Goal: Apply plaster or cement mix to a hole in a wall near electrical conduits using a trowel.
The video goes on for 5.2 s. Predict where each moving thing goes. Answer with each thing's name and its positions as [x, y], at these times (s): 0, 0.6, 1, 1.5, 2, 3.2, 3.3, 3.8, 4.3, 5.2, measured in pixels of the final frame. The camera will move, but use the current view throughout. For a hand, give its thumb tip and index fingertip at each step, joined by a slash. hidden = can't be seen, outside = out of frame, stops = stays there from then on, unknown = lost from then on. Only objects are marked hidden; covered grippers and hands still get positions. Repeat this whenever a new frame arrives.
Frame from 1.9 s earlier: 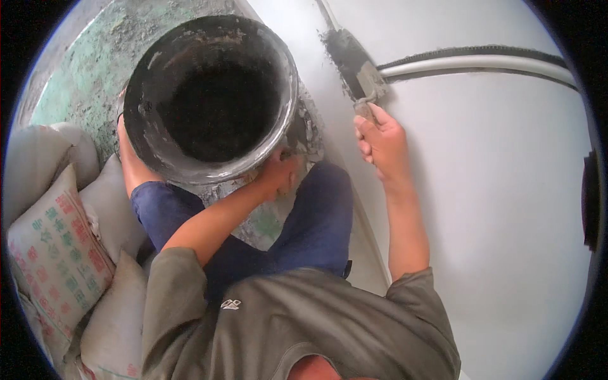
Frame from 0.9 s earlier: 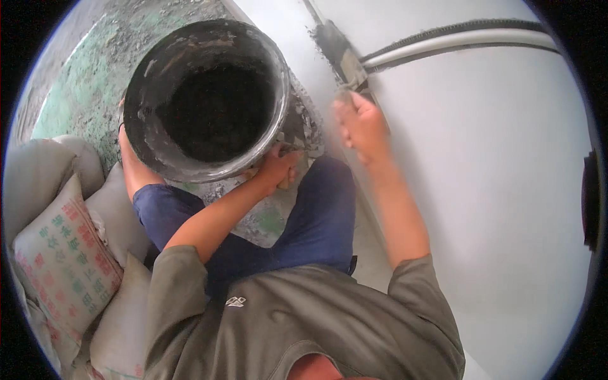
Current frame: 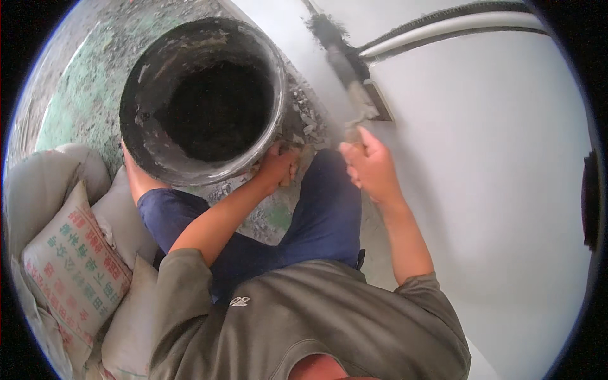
long mortar-caked trowel: [355, 93] [378, 116] [363, 141] [306, 87] [293, 88] [331, 133] [356, 106] [356, 126] [301, 95] [300, 92]
wood-handled steel trowel: [288, 142] [279, 148] [270, 178] [272, 105] [277, 100] [224, 150] [193, 171] [157, 128] [270, 158] [271, 118]
left hand: [297, 151]/[294, 150] [285, 155]/[285, 159] [283, 188]/[280, 188] [283, 117]/[276, 115] [285, 112]/[277, 109] [233, 185]/[235, 185] [193, 198]/[194, 193] [168, 152]/[170, 151] [271, 215]/[264, 200] [282, 130]/[273, 125]
right hand: [343, 143]/[344, 131] [377, 172]/[375, 156] [369, 181]/[372, 165] [308, 112]/[313, 105] [294, 110]/[300, 108] [343, 190]/[348, 153] [365, 179]/[371, 143] [361, 163]/[365, 147] [302, 110]/[309, 106] [300, 110]/[308, 108]

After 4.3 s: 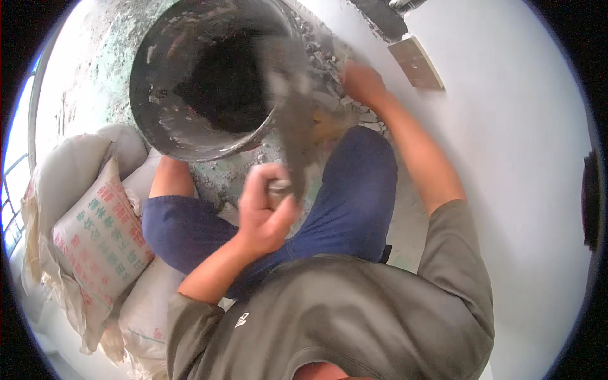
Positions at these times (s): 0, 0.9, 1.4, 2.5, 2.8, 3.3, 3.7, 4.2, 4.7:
long mortar-caked trowel: [340, 59] [339, 57] [337, 58] [365, 64] [388, 68] [429, 68] [385, 91] [355, 89] [355, 90]
wood-handled steel trowel: [290, 128] [310, 85] [309, 84] [328, 84] [320, 99] [182, 154] [303, 163] [314, 105] [317, 105]
left hand: [289, 195]/[281, 177] [323, 98]/[314, 93] [317, 100]/[309, 92] [335, 113]/[328, 104] [335, 144]/[322, 131] [194, 185]/[192, 172] [295, 204]/[289, 191] [326, 130]/[322, 125] [329, 127]/[323, 120]
right hand: [342, 76]/[350, 72] [340, 76]/[350, 74] [338, 75]/[348, 73] [369, 99]/[378, 86] [395, 150]/[407, 111] [435, 139]/[444, 108] [394, 131]/[401, 115] [359, 110]/[367, 104] [359, 112]/[367, 106]

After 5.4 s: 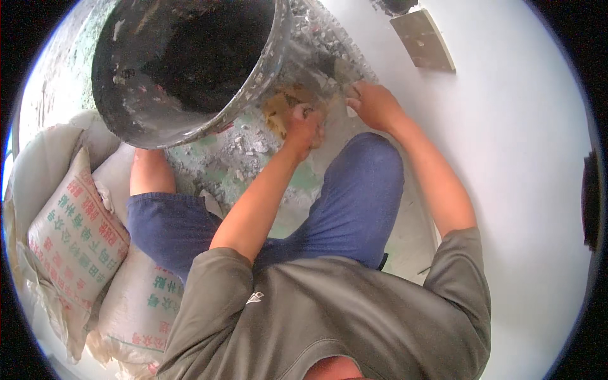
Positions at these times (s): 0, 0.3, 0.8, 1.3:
long mortar-caked trowel: [342, 73] [356, 75] [350, 34] outside
wood-handled steel trowel: [306, 87] [315, 88] [190, 111] [121, 77]
left hand: [320, 114]/[315, 106] [327, 121]/[323, 114] [217, 174]/[213, 162] [116, 114]/[122, 119]
right hand: [348, 101]/[357, 95] [371, 112]/[379, 101] [388, 142]/[391, 80] [280, 43]/[291, 6]

